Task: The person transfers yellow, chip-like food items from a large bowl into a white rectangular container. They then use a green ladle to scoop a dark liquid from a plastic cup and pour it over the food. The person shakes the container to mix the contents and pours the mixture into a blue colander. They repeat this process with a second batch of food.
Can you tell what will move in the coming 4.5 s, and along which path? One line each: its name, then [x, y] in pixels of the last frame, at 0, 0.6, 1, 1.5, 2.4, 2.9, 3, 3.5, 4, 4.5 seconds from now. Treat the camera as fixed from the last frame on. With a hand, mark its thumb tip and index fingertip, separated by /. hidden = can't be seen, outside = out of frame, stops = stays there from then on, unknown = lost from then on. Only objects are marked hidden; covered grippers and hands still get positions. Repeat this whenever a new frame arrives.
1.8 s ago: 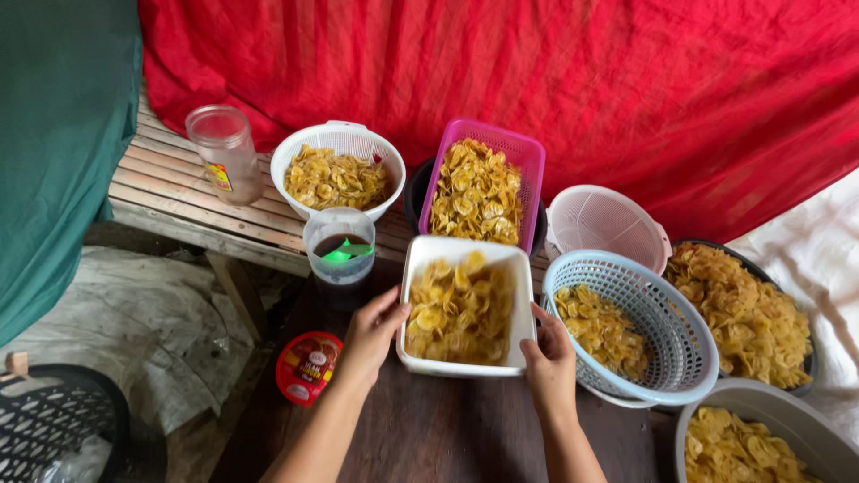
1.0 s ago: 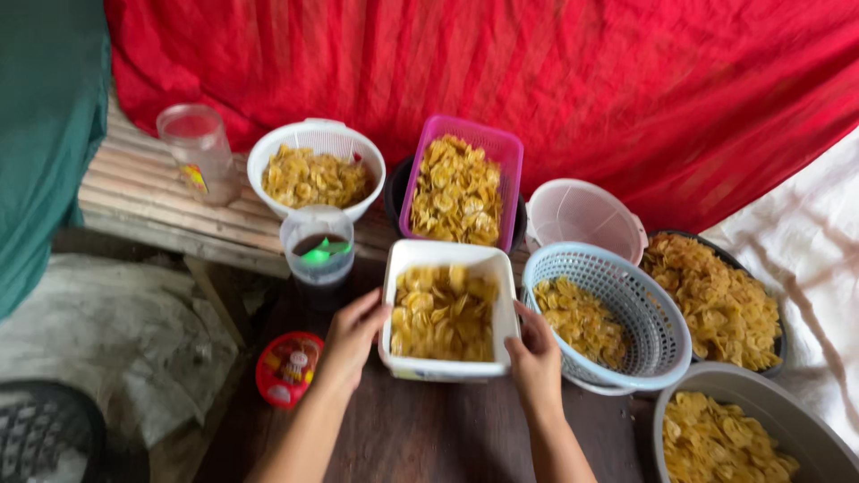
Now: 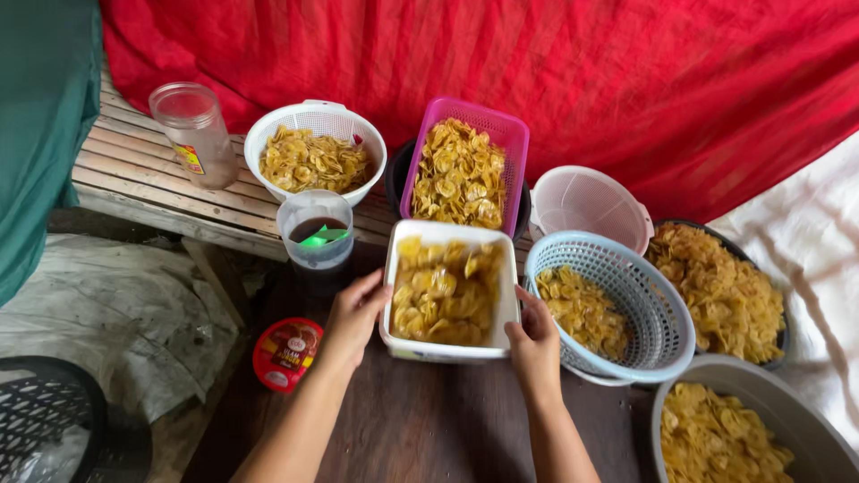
batch of syrup-coated yellow chips: [447, 291] [446, 312] [442, 295] [436, 297] [443, 309] [448, 301] [444, 292] [450, 287] stops
left hand: [391, 312]/[392, 289] [384, 299]/[384, 277] [383, 308]/[389, 288] [383, 308]/[385, 287] [382, 300]/[382, 278] [386, 295]/[387, 272] [391, 297]/[392, 276] [389, 298]/[391, 275] [391, 302]/[392, 278] [384, 299]/[385, 277]

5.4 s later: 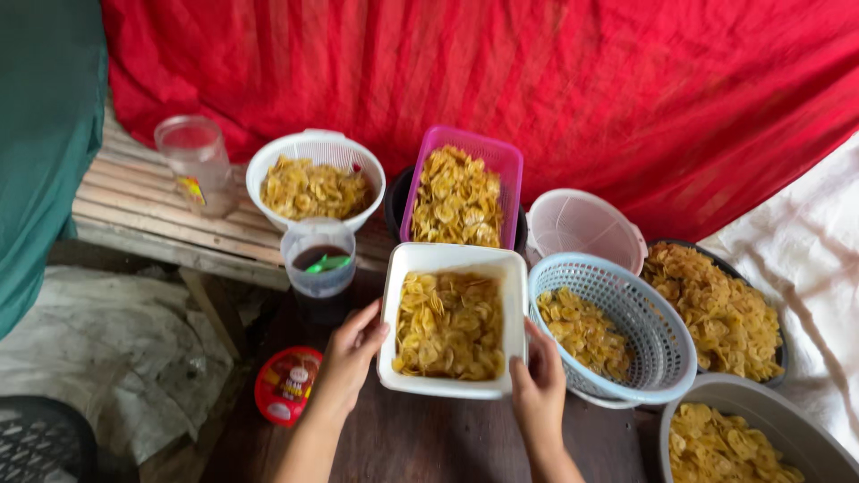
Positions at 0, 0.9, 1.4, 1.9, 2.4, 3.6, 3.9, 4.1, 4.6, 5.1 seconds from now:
white rectangular plastic container: [452, 321] [456, 315] [452, 305] [452, 302] [453, 315] [462, 311] [452, 311] [456, 309] [452, 309] [453, 299]
batch of syrup-coated yellow chips: [450, 325] [452, 315] [449, 308] [447, 308] [449, 318] [462, 307] [448, 319] [455, 309] [454, 311] [453, 302]
right hand: [510, 356]/[522, 319] [514, 359]/[527, 325] [514, 360]/[525, 324] [514, 352]/[523, 318] [519, 371]/[530, 336] [522, 358]/[536, 325] [515, 363]/[524, 327] [515, 359]/[527, 324] [512, 350]/[525, 315] [515, 347]/[527, 313]

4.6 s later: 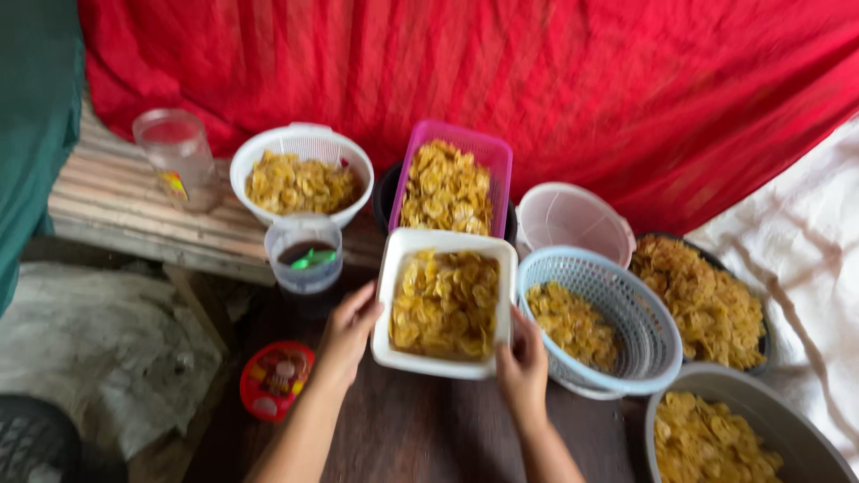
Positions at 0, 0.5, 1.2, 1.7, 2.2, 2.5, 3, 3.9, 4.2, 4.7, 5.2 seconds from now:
left hand: [384, 309]/[383, 288] [381, 307]/[381, 285] [385, 301]/[384, 276] [384, 295]/[382, 271] [386, 310]/[386, 287] [381, 313]/[382, 288] [387, 315]/[385, 289] [382, 295]/[379, 270] [383, 309]/[382, 286] stops

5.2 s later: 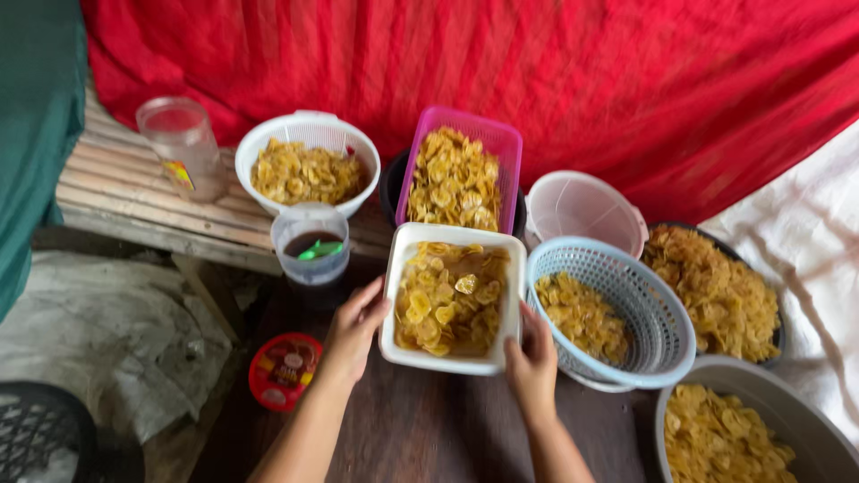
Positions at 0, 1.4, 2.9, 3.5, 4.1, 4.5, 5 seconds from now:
white rectangular plastic container: [452, 298] [457, 304] [460, 300] [628, 196] [691, 254] [692, 285] [701, 283]
batch of syrup-coated yellow chips: [450, 299] [452, 301] [456, 291] [599, 204] [638, 333] [622, 335] [622, 335]
left hand: [386, 311]/[385, 285] [390, 299]/[389, 272] [389, 298]/[387, 269] [505, 237]/[501, 203] [546, 319]/[547, 303] [540, 312]/[543, 298] [540, 301]/[544, 288]
right hand: [513, 347]/[527, 312] [514, 332]/[528, 297] [516, 333]/[530, 296] [674, 256]/[689, 215] [725, 313]/[699, 282] [720, 340]/[694, 314] [740, 341]/[718, 323]

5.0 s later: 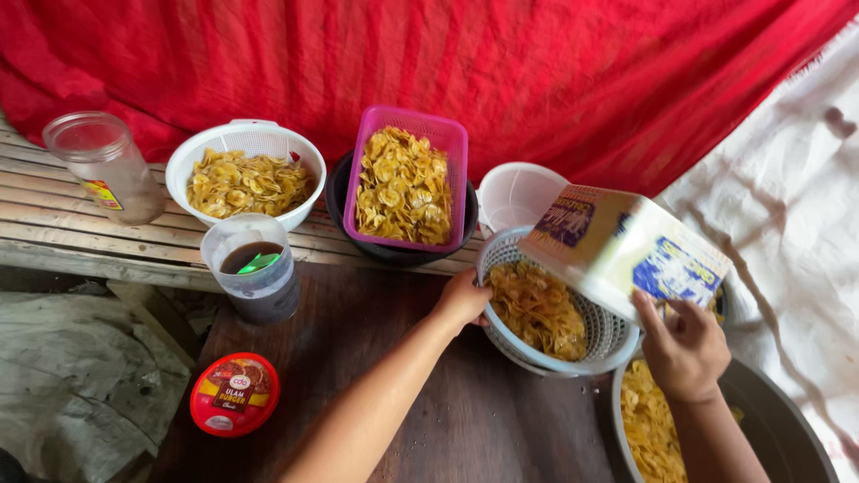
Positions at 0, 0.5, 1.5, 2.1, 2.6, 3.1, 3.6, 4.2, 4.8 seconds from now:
white rectangular plastic container: [624, 252] [629, 253] [630, 257] [574, 215] [405, 304] [420, 299] [412, 304] stops
handful of yellow chips: hidden hidden hidden hidden hidden hidden hidden [651, 430] [687, 416]
left hand: [488, 284]/[493, 271] [490, 287]/[492, 277] [493, 285]/[485, 268] [444, 251]/[423, 225] [350, 311]/[345, 301] [360, 315]/[352, 306] [371, 311]/[361, 305] [361, 312]/[353, 307] [349, 325]/[341, 322]
right hand: [661, 302]/[638, 288] [665, 306]/[642, 287] [669, 309]/[644, 290] [612, 278]/[645, 228] [582, 312]/[590, 288] [664, 417]/[700, 436] [636, 408]/[677, 406] [634, 415]/[658, 392] [683, 391]/[684, 377]

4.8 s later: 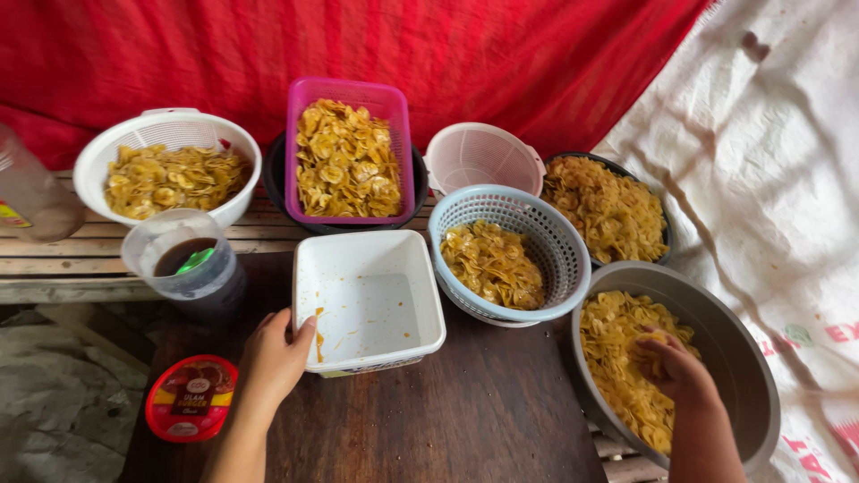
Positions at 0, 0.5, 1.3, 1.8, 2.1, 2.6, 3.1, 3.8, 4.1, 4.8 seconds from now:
white rectangular plastic container: [368, 302] [358, 321] [374, 303] [383, 304] [381, 307] [378, 304] [373, 310] [363, 319] [363, 326] [352, 320]
handful of yellow chips: [648, 354] [468, 215] [360, 327] stops
handful of yellow chips: hidden hidden hidden hidden hidden hidden [617, 363] [668, 267] [437, 235] [354, 322]
left hand: [303, 329]/[294, 326] [309, 330]/[301, 324] [320, 326]/[307, 307] [326, 320]/[312, 302] [329, 321]/[313, 301] [317, 328]/[306, 308] [316, 328]/[302, 307] [308, 334]/[296, 320] [291, 332]/[288, 317] [302, 330]/[293, 314]
right hand: [642, 334]/[642, 320] [449, 250]/[442, 217] [624, 286]/[623, 276] [584, 353]/[627, 320] [578, 353]/[621, 320] [579, 345]/[619, 319] [601, 340]/[610, 331] [662, 260]/[667, 238] [423, 261]/[421, 214] [583, 347]/[599, 315]

